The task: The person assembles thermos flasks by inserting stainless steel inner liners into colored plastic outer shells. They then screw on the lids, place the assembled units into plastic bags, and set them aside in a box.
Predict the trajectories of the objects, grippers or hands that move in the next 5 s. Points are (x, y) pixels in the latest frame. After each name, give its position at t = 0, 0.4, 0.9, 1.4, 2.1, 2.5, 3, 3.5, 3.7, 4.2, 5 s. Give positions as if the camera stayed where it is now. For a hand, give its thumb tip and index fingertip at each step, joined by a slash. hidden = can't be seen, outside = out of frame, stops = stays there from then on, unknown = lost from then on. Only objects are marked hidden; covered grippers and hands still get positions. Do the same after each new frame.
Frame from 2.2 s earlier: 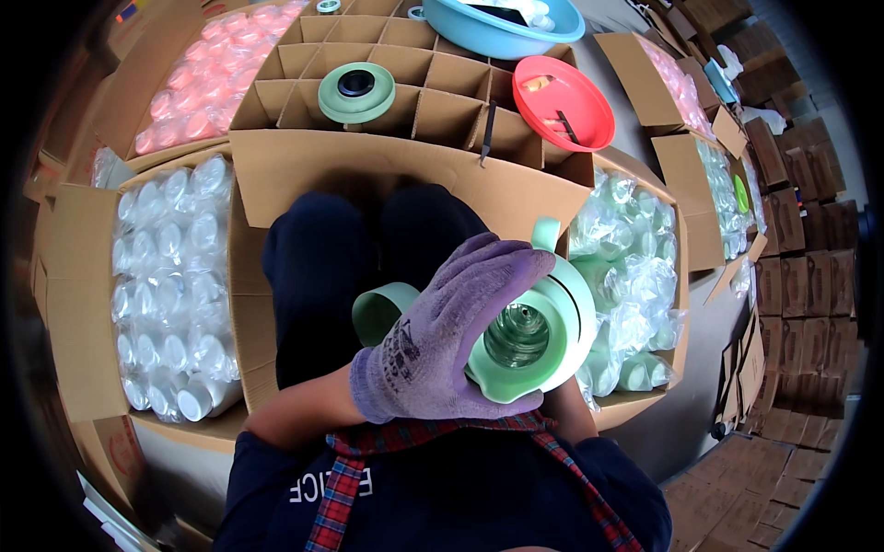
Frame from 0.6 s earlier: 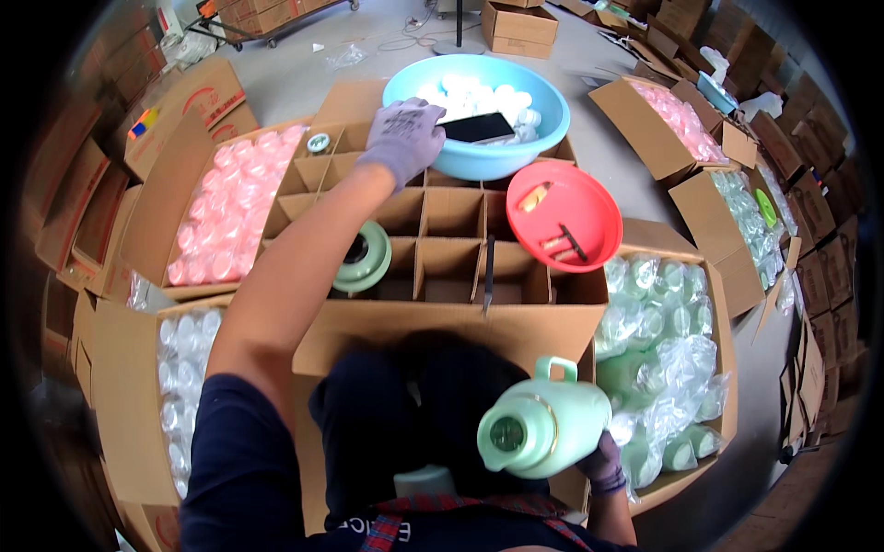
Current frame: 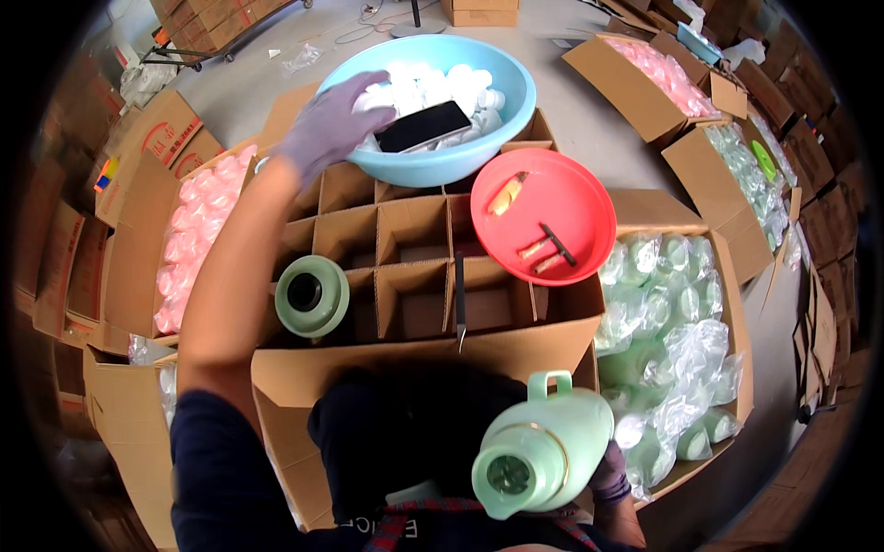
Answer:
mint green thermos body with handle: (535, 431) (525, 424) (515, 436) (510, 449) (532, 433) (542, 432) (489, 501) (454, 483) (456, 473) (423, 487) (371, 522)
mint green cup lid: (413, 495) (413, 495) (413, 495) (413, 495) (413, 495) (409, 540) (374, 488) (379, 497) (402, 509) (404, 516) hidden
white thermos stopper: (373, 103) (392, 484) (358, 500) (362, 504) (437, 431) (463, 424) hidden hidden hidden hidden hidden
green base cap with black center: (311, 295) (311, 295) (311, 295) (311, 295) (311, 295) (311, 295) (311, 295) (311, 295) (311, 295) (311, 295) (363, 470)
left hand: (382, 127)/(386, 100) (410, 500)/(409, 453) (390, 499)/(359, 489) (411, 532)/(376, 467) (405, 521)/(392, 467) outside/(425, 515) (380, 526)/(364, 477) (374, 535)/(367, 531) (398, 549)/outside (376, 531)/(346, 485) (317, 503)/(341, 457)

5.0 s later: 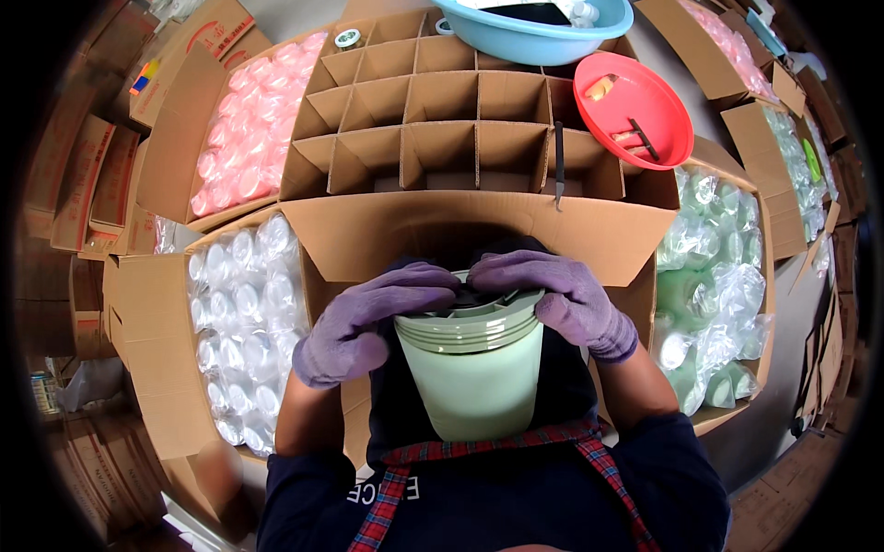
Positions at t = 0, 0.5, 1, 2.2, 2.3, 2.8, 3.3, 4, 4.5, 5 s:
mint green thermos body with handle: (472, 373) (469, 381) (469, 377) (467, 371) (450, 386) (484, 401) (483, 407) (486, 438) (502, 409) (469, 360)
green base cap with black center: (467, 306) (465, 310) (466, 303) (459, 315) (451, 381) (524, 400) (511, 396) (543, 455) (556, 411) (476, 299)
two-pronged tightening tool: (635, 139) (635, 139) (635, 139) (635, 139) (635, 139) (635, 139) (599, 105) (556, 468) (574, 397) (668, 109)
left hand: (414, 341)/(444, 286) (402, 306)/(439, 286) (390, 273)/(408, 237) (429, 264)/(438, 222) (382, 251)/(403, 237) (464, 424)/(442, 410) (461, 339)/(483, 332) (503, 404)/(497, 395) (496, 441)/(456, 412) (410, 402)/(411, 354)
right hand: (536, 300)/(485, 269) (536, 379)/(491, 325) (516, 378)/(500, 297) (494, 303)/(465, 281) (484, 394)/(459, 375) (568, 328)/(581, 299) (630, 127)/(629, 106) (567, 472)/(565, 454) (589, 398)/(588, 389) (675, 122)/(676, 118)

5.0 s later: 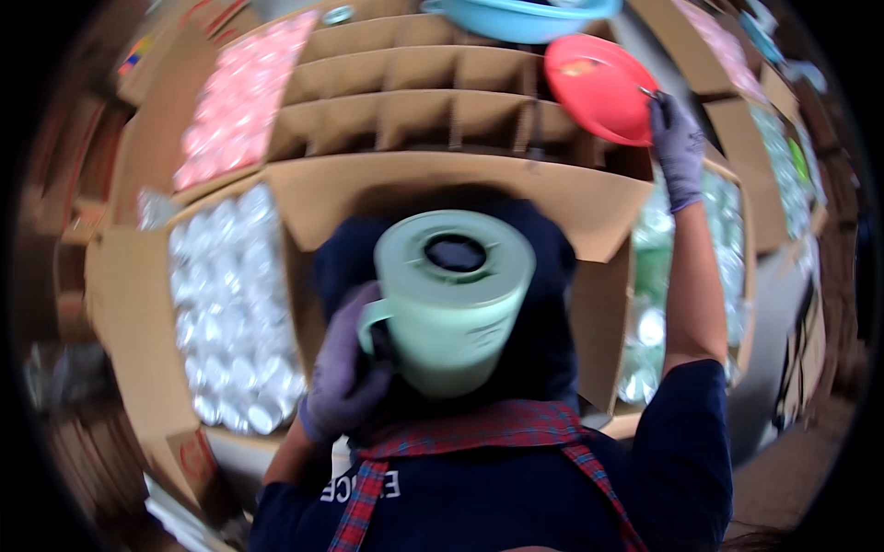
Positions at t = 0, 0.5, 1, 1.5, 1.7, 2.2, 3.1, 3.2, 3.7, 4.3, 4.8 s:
mint green thermos body with handle: (446, 324) (487, 317) (450, 352) (448, 361) (448, 361) (448, 361) (448, 361) (448, 361) (420, 374) (299, 408) (326, 404)
mint green cup lid: hidden (617, 328) (456, 265) (451, 269) (451, 269) (451, 269) (451, 269) (451, 269) (399, 301) hidden hidden
two-pronged tightening tool: (649, 95) (624, 105) (624, 105) (624, 105) (624, 105) (624, 105) (624, 105) (624, 105) (624, 105) (624, 105) hidden
clear plastic bag: hidden hidden (257, 381) (248, 365) (214, 359) (357, 139) (440, 287) (435, 331) (390, 363) (293, 412) (324, 406)
left hand: (386, 357)/(389, 305) (486, 382)/(438, 348) (321, 375)/(288, 353) (247, 371)/(246, 369) (259, 352)/(251, 326) (326, 155)/(306, 109) (382, 405)/(379, 399) (397, 439)/(400, 432) (370, 391)/(368, 358) (274, 425)/(268, 413) (301, 381)/(303, 374)
right hand: (656, 107)/(657, 104) (670, 279)/(639, 235) (515, 237)/(499, 198) (599, 245)/(593, 210) (417, 336)/(406, 240) (419, 43)/(449, 4) (503, 380)/(516, 369) (501, 426)/(503, 415) (520, 450)/(499, 434) (476, 408)/(458, 385) (470, 393)/(459, 372)

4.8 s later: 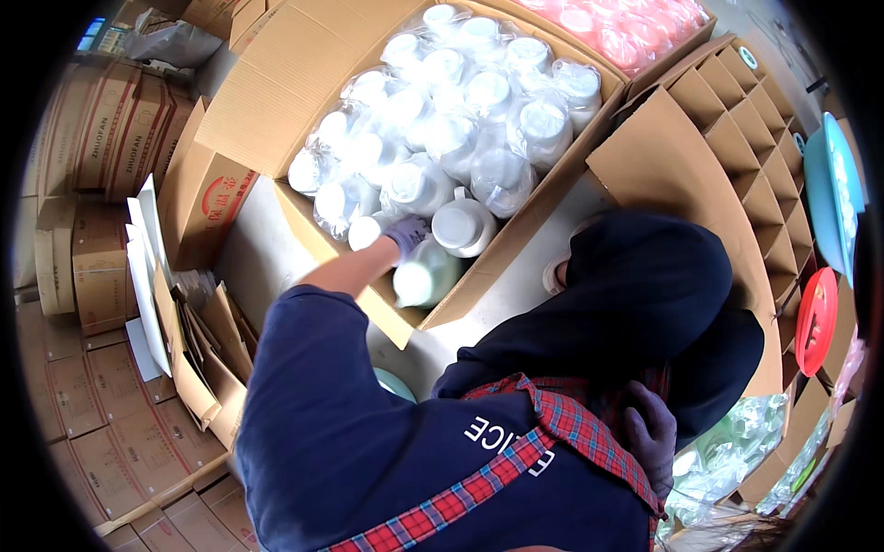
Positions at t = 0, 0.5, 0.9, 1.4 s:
left hand: (420, 234)/(425, 229) (374, 207)/(369, 195) (296, 307)/(293, 307) (419, 415)/(379, 401)
right hand: (629, 414)/(629, 388) (626, 395)/(626, 376) (738, 238)/(734, 215) (665, 206)/(672, 201)

